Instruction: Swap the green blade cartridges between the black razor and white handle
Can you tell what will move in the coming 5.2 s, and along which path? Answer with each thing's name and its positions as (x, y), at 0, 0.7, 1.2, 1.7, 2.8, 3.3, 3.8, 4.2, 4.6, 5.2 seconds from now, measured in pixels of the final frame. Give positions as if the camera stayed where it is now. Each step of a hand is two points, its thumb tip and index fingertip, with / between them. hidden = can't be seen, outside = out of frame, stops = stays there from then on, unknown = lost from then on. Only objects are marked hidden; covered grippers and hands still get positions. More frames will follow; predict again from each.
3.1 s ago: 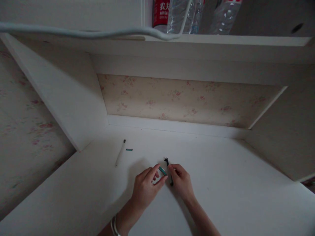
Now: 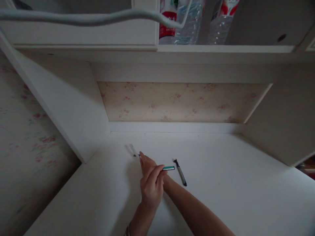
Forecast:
green blade cartridge: (169, 168) (171, 168) (170, 168) (169, 167) (169, 166) (172, 170) (177, 174) (179, 173) (179, 176) (178, 178)
white toothbrush-like handle: (136, 152) (186, 170) (179, 175) (178, 176) (178, 174) (189, 171) (194, 171) (196, 172) (197, 174) (194, 178)
left hand: (162, 171)/(164, 166) (168, 171)/(169, 167) (167, 171)/(169, 169) (166, 171)/(169, 168) (166, 169)/(167, 167) (169, 172)/(171, 169) (174, 175)/(176, 172) (177, 176)/(177, 174) (174, 173)/(179, 172) (173, 177)/(177, 170)
right hand: (138, 161)/(136, 156) (184, 174)/(178, 184) (179, 178)/(173, 193) (177, 179)/(174, 194) (179, 176)/(172, 191) (181, 176)/(176, 172) (180, 177)/(177, 171) (182, 176)/(178, 173) (182, 178)/(177, 175) (180, 181)/(174, 178)

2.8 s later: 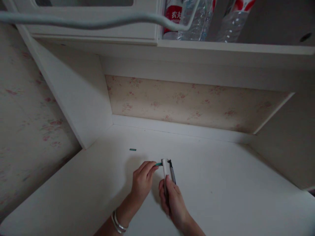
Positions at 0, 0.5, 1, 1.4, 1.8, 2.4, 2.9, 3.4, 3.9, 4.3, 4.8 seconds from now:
green blade cartridge: (159, 164) (161, 168) (167, 173) (168, 173) (168, 176) (166, 177) (157, 168) (152, 168) stops
white toothbrush-like handle: (165, 173) (177, 172) (182, 173) (183, 174) (183, 176) (179, 180) (179, 172) (160, 178) stops
left hand: (155, 167)/(158, 164) (158, 170)/(160, 167) (163, 174)/(165, 171) (165, 175)/(167, 173) (162, 172)/(168, 171) (161, 175)/(167, 169) (152, 168)/(158, 160) stops
right hand: (168, 176)/(159, 189) (170, 176)/(166, 171) (169, 177)/(167, 171) (171, 176)/(168, 173) (170, 178)/(166, 174) (168, 181)/(162, 177) (175, 179)/(171, 177) (163, 188)/(156, 200) (161, 183)/(159, 196) stops

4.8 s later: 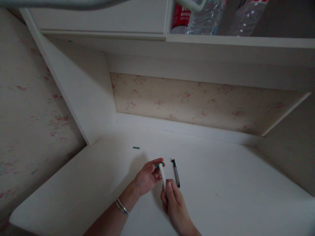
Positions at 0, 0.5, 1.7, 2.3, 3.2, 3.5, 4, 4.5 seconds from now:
green blade cartridge: (158, 166) (161, 168) (159, 165) (169, 177) (170, 177) (171, 176) (167, 168) (164, 165)
white toothbrush-like handle: (163, 178) (160, 181) (163, 178) (182, 175) (183, 176) (183, 175) (185, 171) (170, 173)
left hand: (155, 165)/(161, 160) (154, 168)/(162, 160) (154, 165)/(158, 162) (165, 176)/(169, 170) (170, 181)/(174, 177) (168, 179)/(172, 176) (164, 172)/(167, 167) (161, 169)/(165, 165)
right hand: (167, 182)/(165, 194) (166, 185)/(163, 197) (166, 187)/(163, 195) (171, 181)/(169, 173) (173, 179)/(169, 179) (174, 179)/(171, 179) (180, 176)/(173, 174) (171, 181)/(167, 192)

